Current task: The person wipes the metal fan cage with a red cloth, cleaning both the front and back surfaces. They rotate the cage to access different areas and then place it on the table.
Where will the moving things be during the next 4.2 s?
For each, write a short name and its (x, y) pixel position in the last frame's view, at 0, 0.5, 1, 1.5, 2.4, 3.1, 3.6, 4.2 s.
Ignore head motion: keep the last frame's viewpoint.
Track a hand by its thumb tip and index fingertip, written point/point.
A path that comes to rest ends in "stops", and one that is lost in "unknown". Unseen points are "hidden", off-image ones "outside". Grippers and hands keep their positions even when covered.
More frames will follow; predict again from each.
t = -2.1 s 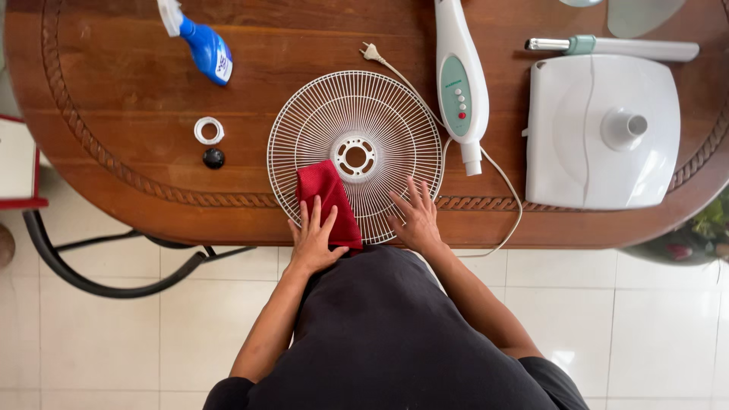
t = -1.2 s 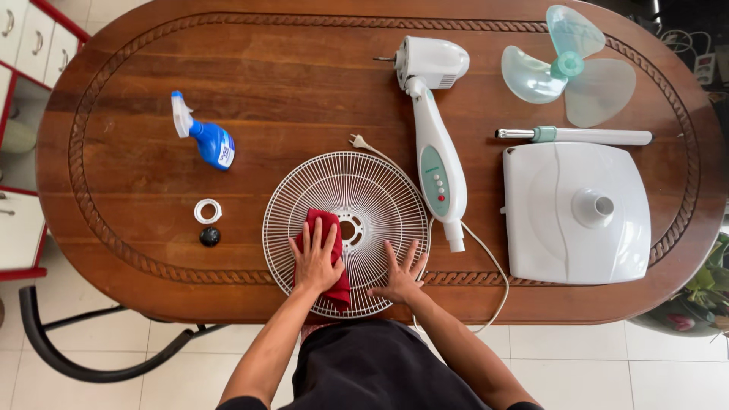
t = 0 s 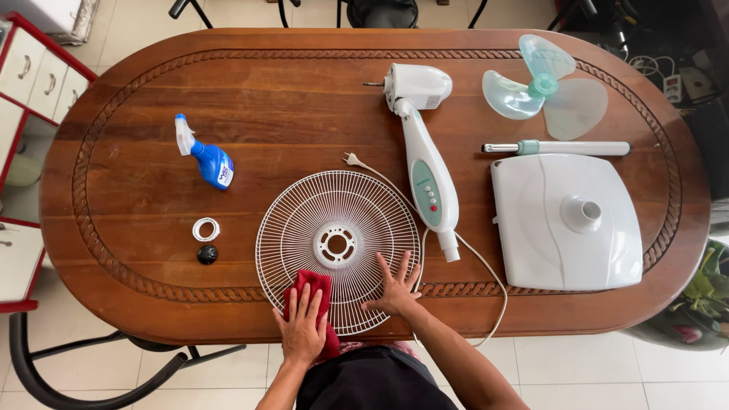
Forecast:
white wire fan cage: (337, 251) (337, 251) (339, 249) (339, 251) (351, 245) (368, 263) (361, 262) (359, 256)
red cloth: (312, 307) (302, 269) (297, 266) (295, 269) (284, 275) (313, 302) (353, 347) (352, 337)
left hand: (326, 314)/(318, 289) (293, 251)/(277, 239) (287, 253)/(266, 237) (287, 255)/(265, 239) (277, 263)/(257, 253) (307, 289)/(293, 271) (360, 341)/(335, 305) (348, 320)/(336, 288)
right hand: (363, 313)/(379, 254) (362, 313)/(376, 256) (387, 300)/(422, 283) (394, 298)/(411, 288) (417, 295)/(438, 280) (399, 331)/(418, 311) (382, 331)/(400, 313) (370, 345)/(389, 326)

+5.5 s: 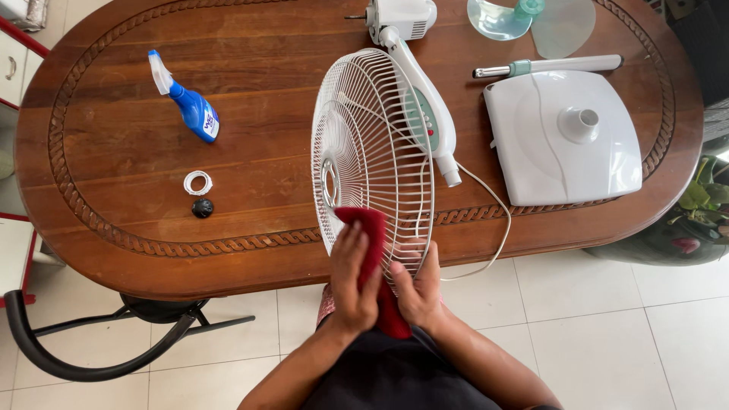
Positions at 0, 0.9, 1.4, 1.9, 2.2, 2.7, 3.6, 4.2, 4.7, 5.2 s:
white wire fan cage: (368, 165) (368, 159) (365, 154) (362, 136) (365, 149) (355, 163) (381, 170) (356, 168) (365, 164) (360, 159)
red cloth: (372, 264) (372, 262) (368, 263) (373, 223) (364, 241) (362, 218) (386, 250) (379, 211) (357, 214) (348, 202)
left hand: (374, 269)/(362, 235) (378, 271)/(357, 230) (365, 261)/(350, 219) (373, 227)/(355, 187) (355, 224)/(345, 193) (359, 206)/(341, 178) (377, 225)/(368, 209) (375, 188)/(363, 165) (351, 188)/(347, 176) (340, 174)/(330, 158)
right hand: (395, 263)/(402, 243) (397, 260)/(389, 236) (395, 250)/(388, 239) (401, 248)/(394, 237) (406, 251)/(397, 238) (420, 239)/(414, 225) (417, 233)/(447, 203) (396, 249)/(425, 216) (405, 244)/(432, 219) (400, 249)/(423, 222)

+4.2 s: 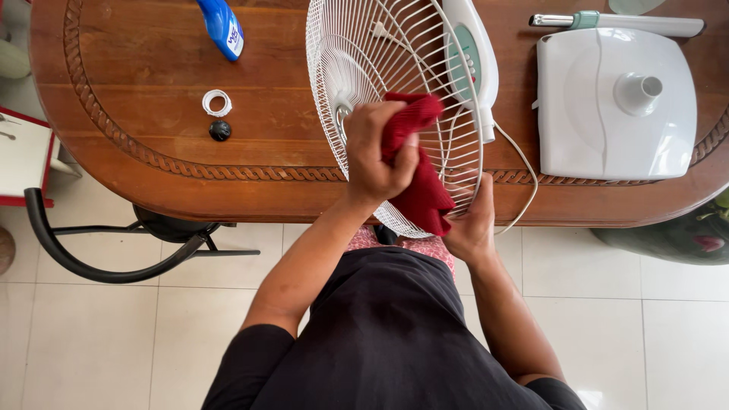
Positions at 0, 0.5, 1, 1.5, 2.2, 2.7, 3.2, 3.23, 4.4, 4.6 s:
white wire fan cage: (392, 108) (401, 104) (395, 99) (378, 108) (344, 142) (354, 133) stops
red cloth: (413, 159) (385, 160) (377, 146) (330, 144) (331, 183) (311, 176) (315, 183) (314, 182) (339, 175) (340, 190)
left hand: (414, 132)/(404, 104) (383, 130)/(380, 116) (373, 112)/(364, 93) (312, 119)/(304, 109) (320, 160)/(312, 149) (323, 167)/(314, 144) (332, 177)/(327, 153) (332, 174)/(326, 151) (353, 154)/(342, 136) (354, 166)/(343, 153)
right hand: (421, 204)/(459, 172) (432, 199)/(465, 176) (425, 204)/(454, 178) (421, 203)/(444, 171) (410, 187)/(423, 164) (423, 161)/(448, 137) (372, 164)/(379, 131) (369, 163)/(376, 131) (359, 161)/(367, 131) (358, 162)/(366, 132)

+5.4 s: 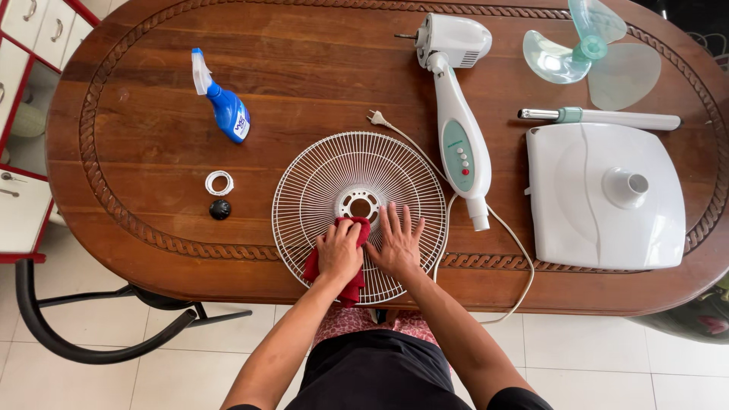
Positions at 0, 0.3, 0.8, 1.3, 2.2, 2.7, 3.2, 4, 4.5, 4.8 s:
red cloth: (342, 260) (351, 262) (352, 241) (350, 216) (346, 276) (352, 296) (364, 301) (361, 282) (387, 309) (371, 287)
left hand: (358, 248)/(358, 224) (370, 249)/(372, 228) (375, 220)/(381, 209) (370, 200)/(376, 188) (358, 265)/(358, 241) (358, 273)/(362, 258) (364, 294)/(371, 282) (356, 269)/(350, 246) (374, 317)/(370, 286) (350, 279)/(362, 266)
right hand: (365, 244)/(384, 205) (372, 249)/(390, 206) (373, 246)/(393, 205) (373, 243)/(395, 202) (369, 242)/(391, 202) (365, 278)/(362, 254) (385, 252)/(382, 240) (381, 291)/(378, 266) (404, 306)/(388, 272) (449, 272)/(397, 256)

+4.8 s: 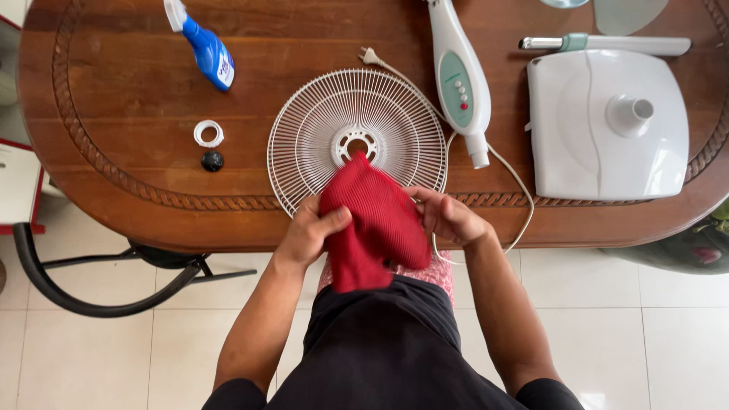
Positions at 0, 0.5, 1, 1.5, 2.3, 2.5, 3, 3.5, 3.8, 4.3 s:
red cloth: (370, 222) (383, 200) (381, 213) (382, 230) (380, 240) (374, 232) (364, 243) (311, 152) (309, 157) (311, 137)
left hand: (349, 214)/(360, 202) (342, 203)/(353, 192) (343, 219)/(328, 189) (356, 239)/(347, 230) (314, 253)/(357, 219) (356, 247)/(374, 214) (352, 232)/(360, 215) (306, 165)/(293, 145) (307, 184)/(299, 161) (328, 160)/(322, 123)
right hand: (449, 202)/(395, 192) (428, 206)/(412, 178) (411, 215)/(418, 190) (407, 234)/(410, 201) (391, 249)/(386, 216) (380, 237)/(386, 202) (382, 227)/(372, 210) (375, 169)/(372, 151) (353, 189)/(353, 161) (347, 185)/(357, 163)

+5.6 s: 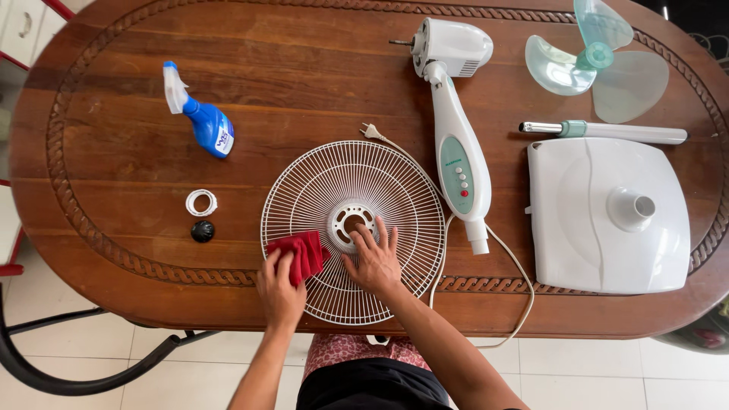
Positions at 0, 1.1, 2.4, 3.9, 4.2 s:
red cloth: (297, 255) (347, 203) (360, 175) (311, 210) (301, 187)
left hand: (304, 278)/(291, 254) (352, 222)/(352, 189) (370, 202)/(366, 164) (313, 224)/(311, 199) (298, 200)/(298, 175)

